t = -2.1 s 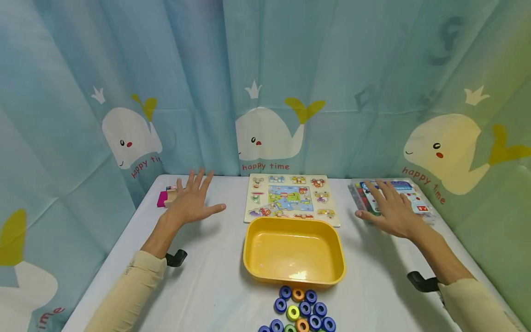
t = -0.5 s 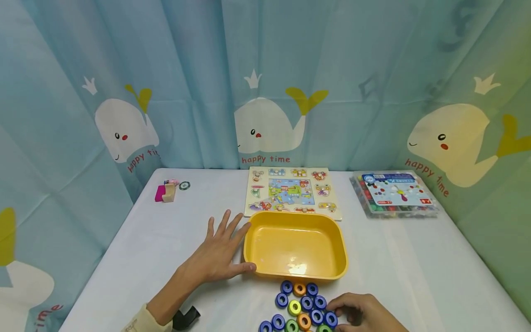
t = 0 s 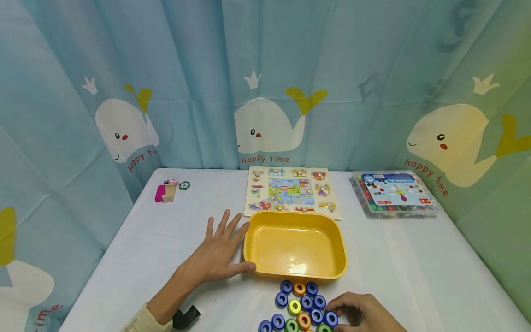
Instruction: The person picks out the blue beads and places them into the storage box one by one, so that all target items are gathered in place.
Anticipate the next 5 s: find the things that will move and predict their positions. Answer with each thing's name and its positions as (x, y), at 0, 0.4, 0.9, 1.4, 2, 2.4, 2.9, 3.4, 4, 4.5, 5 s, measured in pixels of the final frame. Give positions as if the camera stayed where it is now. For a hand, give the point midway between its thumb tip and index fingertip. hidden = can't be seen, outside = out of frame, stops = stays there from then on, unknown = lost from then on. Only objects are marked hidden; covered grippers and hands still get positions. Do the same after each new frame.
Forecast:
blue ring bead: (331, 318) (336, 313) (321, 262) (275, 243) (263, 246) (260, 243) (258, 249) stops
right hand: (339, 317) (347, 311) (332, 263) (286, 245) (273, 246) (270, 243) (268, 251) (269, 238) (326, 274) (336, 299) (330, 301)

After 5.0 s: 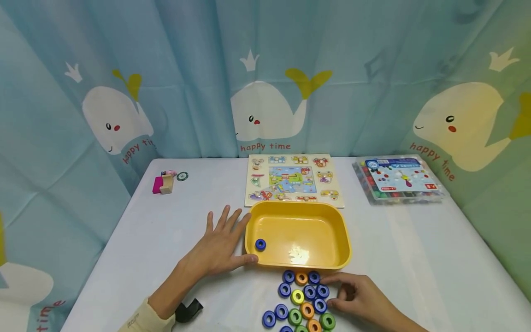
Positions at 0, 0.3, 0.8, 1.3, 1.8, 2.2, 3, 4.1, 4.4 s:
blue ring bead: (323, 291) (322, 291) (329, 297) (325, 282) (291, 234) (275, 237) (272, 248) stops
right hand: (334, 293) (333, 294) (341, 297) (338, 281) (304, 234) (285, 237) (282, 250) (320, 268) (339, 298)

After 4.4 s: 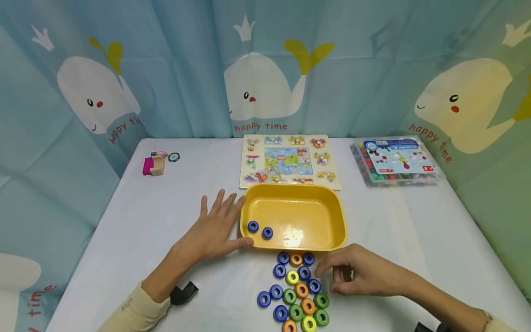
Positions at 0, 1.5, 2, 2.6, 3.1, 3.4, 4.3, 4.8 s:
blue ring bead: (314, 286) (320, 287) (324, 261) (273, 214) (263, 217) stops
right hand: (335, 283) (331, 288) (336, 262) (285, 213) (274, 216) (273, 221) (283, 208) (330, 258)

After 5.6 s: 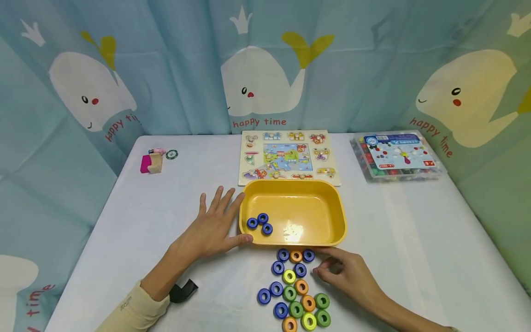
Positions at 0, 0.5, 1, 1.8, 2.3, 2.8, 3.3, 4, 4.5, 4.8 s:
blue ring bead: (308, 255) (309, 258) (313, 263) (305, 223) (276, 209) (275, 216) (274, 218) stops
right hand: (322, 261) (320, 261) (323, 266) (316, 225) (287, 209) (286, 216) (284, 218) (281, 216) (302, 225) (323, 264)

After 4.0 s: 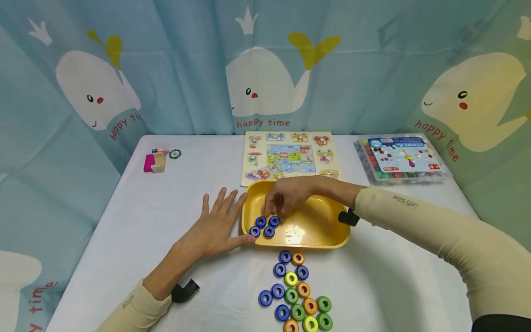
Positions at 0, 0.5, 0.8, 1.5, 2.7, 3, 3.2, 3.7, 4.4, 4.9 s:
blue ring bead: (302, 273) (302, 273) (302, 273) (302, 273) (316, 254) (306, 223) (295, 214) (285, 225) (284, 230) (284, 230)
right hand: (284, 217) (306, 228) (326, 268) (316, 275) (326, 256) (316, 227) (306, 217) (296, 227) (294, 231) (296, 249)

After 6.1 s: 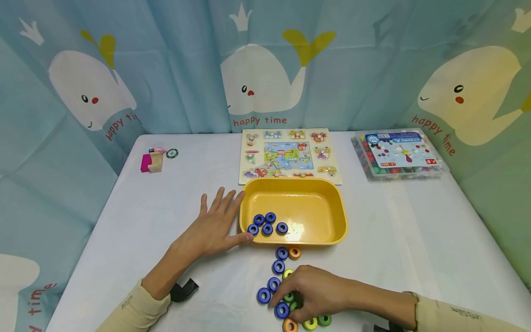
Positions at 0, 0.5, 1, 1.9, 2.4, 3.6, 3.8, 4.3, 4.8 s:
blue ring bead: (281, 310) (281, 312) (281, 311) (297, 226) (293, 212) (288, 219) stops
right hand: (289, 314) (288, 316) (288, 316) (307, 230) (302, 214) (297, 216) (294, 233) (277, 293) (272, 298)

